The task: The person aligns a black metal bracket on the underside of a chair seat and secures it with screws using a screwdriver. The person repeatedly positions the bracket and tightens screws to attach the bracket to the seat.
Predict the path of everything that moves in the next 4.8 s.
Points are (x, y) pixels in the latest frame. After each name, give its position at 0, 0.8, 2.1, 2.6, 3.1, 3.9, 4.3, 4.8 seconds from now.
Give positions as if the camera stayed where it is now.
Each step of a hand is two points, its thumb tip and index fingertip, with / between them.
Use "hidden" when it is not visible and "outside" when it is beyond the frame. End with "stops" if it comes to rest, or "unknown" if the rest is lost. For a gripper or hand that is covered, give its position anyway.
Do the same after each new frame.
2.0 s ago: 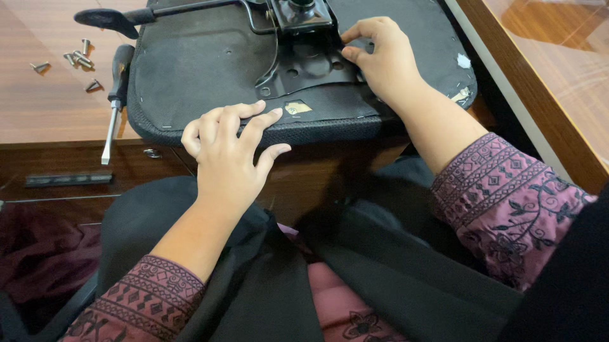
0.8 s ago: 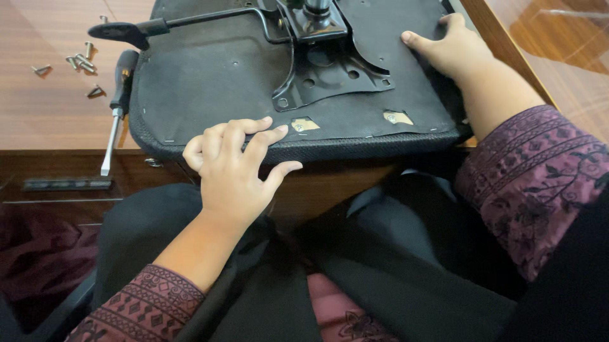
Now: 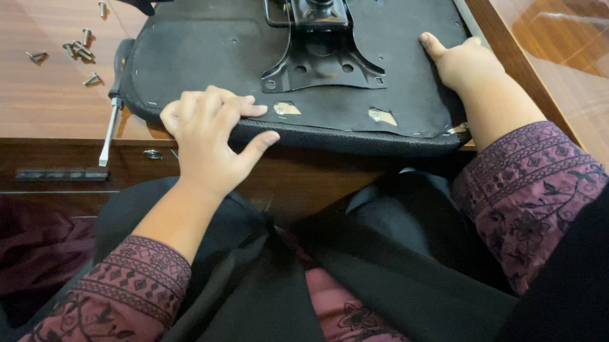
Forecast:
black chair seat: (295, 59) (280, 53) stops
black metal bracket with lever: (322, 43) (322, 43) (297, 39) (298, 34) (305, 32) (318, 28) (321, 27) (323, 26)
left hand: (277, 135)/(257, 110) (220, 76)/(204, 70) (225, 64)/(221, 61) (226, 64)/(221, 59) (238, 74)/(233, 72) (265, 76)/(259, 65) (277, 76)/(268, 68) (383, 186)/(371, 113)
right hand: (422, 38)/(476, 45) (408, 54)/(446, 51) (340, 72)/(344, 54) (344, 64)/(345, 43) (352, 60)/(365, 41) (363, 42)/(369, 38) (366, 36)/(375, 32) (369, 36)/(380, 33)

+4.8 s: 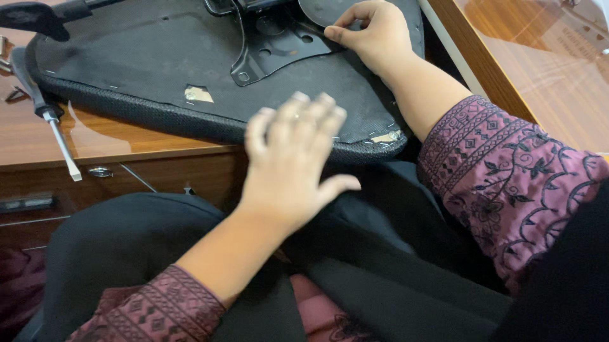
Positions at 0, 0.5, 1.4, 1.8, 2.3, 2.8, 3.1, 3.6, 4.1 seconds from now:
black chair seat: (238, 53) (243, 49) (243, 46) (249, 48) (242, 55) (249, 64) (248, 73) (259, 78) (253, 72)
black metal bracket with lever: (273, 26) (278, 26) (273, 25) (267, 27) (267, 33) (265, 39) stops
left hand: (353, 184)/(333, 113) (368, 135)/(384, 95) (353, 160)/(380, 101) (337, 171)/(371, 111) (308, 180)/(345, 130) (289, 117)/(252, 57) (282, 112)/(229, 60) (283, 121)/(241, 67) (234, 101)/(210, 56)
right hand: (328, 34)/(339, 31) (331, 36)/(335, 28) (330, 37)/(335, 32) (329, 45)/(336, 40) (328, 46)/(335, 45) (347, 28)/(357, 8) (351, 18)/outside (355, 14)/outside (348, 13)/(380, 3)

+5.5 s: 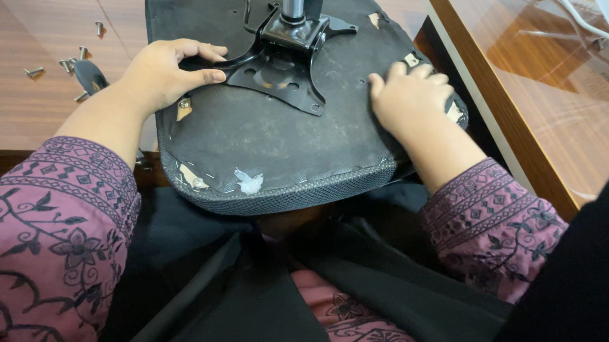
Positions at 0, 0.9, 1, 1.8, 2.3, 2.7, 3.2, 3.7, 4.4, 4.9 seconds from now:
black chair seat: (290, 95) (297, 99) (297, 99) (297, 99) (303, 90) (307, 93) (290, 91) (283, 98) stops
black metal bracket with lever: (285, 59) (292, 64) (295, 62) (324, 61) (324, 60) (324, 60) (324, 60) (324, 60) (324, 60) (295, 67)
left hand: (221, 79)/(220, 62) (234, 88)/(220, 76) (239, 90)/(224, 74) (290, 107)/(269, 92) (345, 200)/(324, 121) (343, 200)/(325, 138) (265, 127)/(251, 100) (227, 102)/(224, 74) (226, 84)/(226, 54) (237, 80)/(239, 51)
right hand: (375, 76)/(405, 67) (320, 99)/(325, 83) (324, 96)/(327, 80) (367, 82)/(355, 59) (390, 46)/(404, 33) (402, 43)/(433, 60) (406, 62)/(444, 70) (400, 77)/(439, 90) (381, 81)/(415, 64) (348, 78)/(345, 73)

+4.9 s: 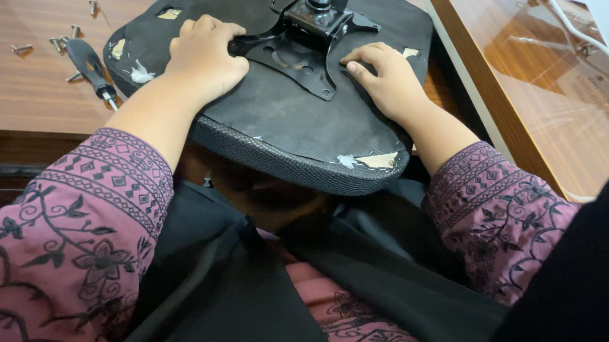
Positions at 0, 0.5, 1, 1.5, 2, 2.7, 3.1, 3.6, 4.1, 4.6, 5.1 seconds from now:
black chair seat: (276, 81) (276, 81) (276, 81) (276, 81) (276, 81) (276, 81) (297, 72) (289, 58) (286, 51) (282, 49) (287, 55)
black metal bracket with lever: (303, 46) (317, 50) (335, 58) (350, 69) (360, 77) (367, 82) (363, 75) (345, 62) (325, 57) (321, 58) (328, 64)
left hand: (237, 64)/(240, 34) (245, 66)/(250, 54) (276, 92)/(273, 74) (290, 112)/(288, 87) (308, 130)/(302, 105) (319, 133)/(318, 117) (305, 126)/(309, 109) (273, 101)/(277, 93) (242, 88)/(244, 82) (247, 84)/(242, 90) (264, 96)/(257, 101)
right hand: (349, 67)/(346, 62) (347, 87)/(349, 71) (362, 84)/(368, 83) (377, 92)/(384, 92) (389, 102)/(400, 97) (388, 93)/(408, 97) (383, 85)/(400, 91) (368, 73)/(385, 84) (348, 69)/(364, 81) (344, 69)/(357, 77) (349, 73)/(358, 82)

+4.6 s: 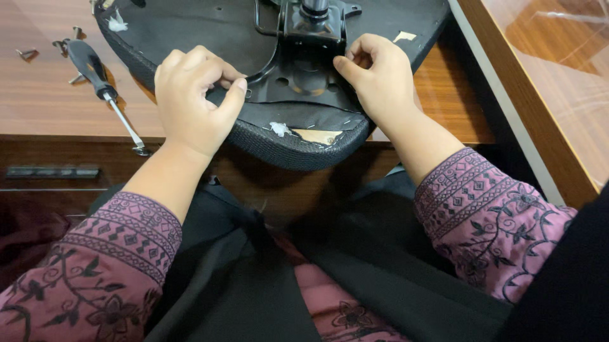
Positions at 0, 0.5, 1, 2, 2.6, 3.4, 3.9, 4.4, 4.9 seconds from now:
black-handled screwdriver: (106, 92) (106, 92) (106, 92) (101, 77) (118, 115) (350, 60) (397, 35) (396, 27) (386, 29)
small silver screw: (76, 79) (76, 79) hidden hidden hidden hidden (338, 124) (335, 135) (331, 133)
left hand: (239, 85)/(235, 90) (257, 96)/(250, 101) (88, 45)/(89, 36) (137, 93)/(123, 96) (122, 85)/(138, 99) (339, 59)/(337, 66) (330, 122)/(330, 114) (327, 137)/(325, 131) (324, 133)/(323, 124)
right hand: (339, 62)/(353, 70) (345, 67)/(355, 75) (347, 67)/(356, 75) (345, 66)/(356, 73) (353, 71)/(358, 69) outside/(373, 12) outside outside unknown

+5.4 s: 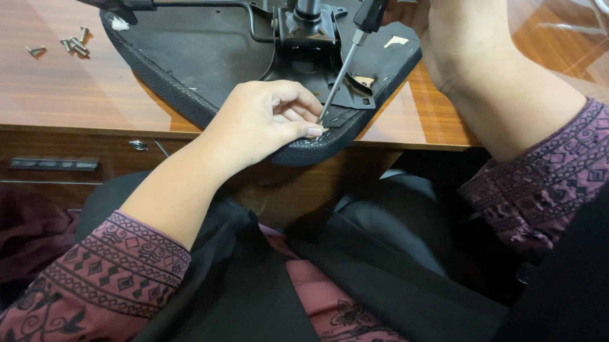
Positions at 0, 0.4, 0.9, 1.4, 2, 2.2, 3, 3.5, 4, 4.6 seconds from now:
black-handled screwdriver: (363, 30) (342, 31) (342, 31) (362, 25) (385, 46) (381, 46) (382, 46) (382, 45) (377, 33) (349, 26)
left hand: (314, 128)/(319, 114) (317, 131)/(315, 122) (320, 139)/(316, 129) (317, 136)/(321, 117) (325, 134)/(333, 116) (333, 141)/(332, 113) (330, 137)/(339, 117) (330, 135)/(342, 107) (333, 140)/(339, 111) (312, 75)/(309, 60)
right hand: outside outside (341, 6)/(327, 8) outside/(367, 0) (393, 19)/(390, 30) (388, 25)/(384, 27) (386, 25)/(379, 32) (387, 23)/(378, 28) (389, 11)/(385, 16) (365, 1)/outside

